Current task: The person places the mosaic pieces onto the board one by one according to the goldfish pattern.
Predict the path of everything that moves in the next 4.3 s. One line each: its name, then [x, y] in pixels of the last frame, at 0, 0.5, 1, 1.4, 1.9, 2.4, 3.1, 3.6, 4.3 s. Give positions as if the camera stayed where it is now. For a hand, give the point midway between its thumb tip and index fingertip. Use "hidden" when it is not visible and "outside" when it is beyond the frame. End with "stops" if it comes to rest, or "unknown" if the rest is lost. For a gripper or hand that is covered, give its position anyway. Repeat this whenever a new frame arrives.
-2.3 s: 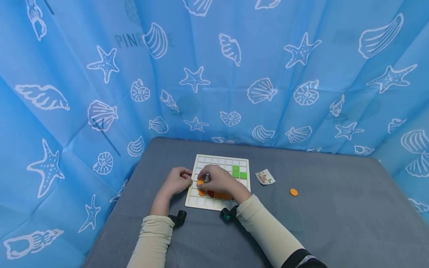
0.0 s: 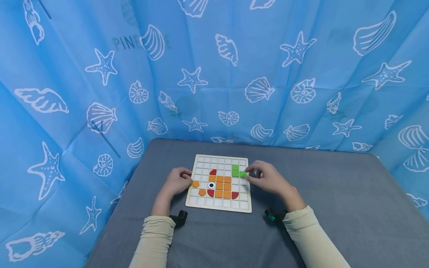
orange round mosaic piece: hidden hidden [293, 189] [293, 190] [293, 190] [287, 185] [254, 168] [220, 166] [199, 169]
right hand: [250, 176] [285, 184] [294, 189] [296, 192] [295, 192] [288, 187] [257, 169] [222, 167] [201, 170]

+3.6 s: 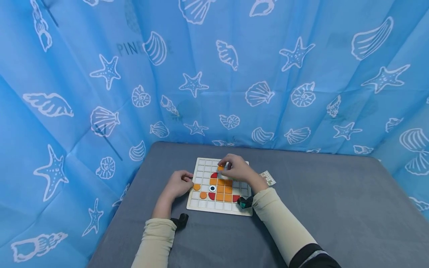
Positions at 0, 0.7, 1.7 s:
orange round mosaic piece: [221, 168] [200, 171] [199, 173]
right hand: [223, 170] [202, 173] [213, 169]

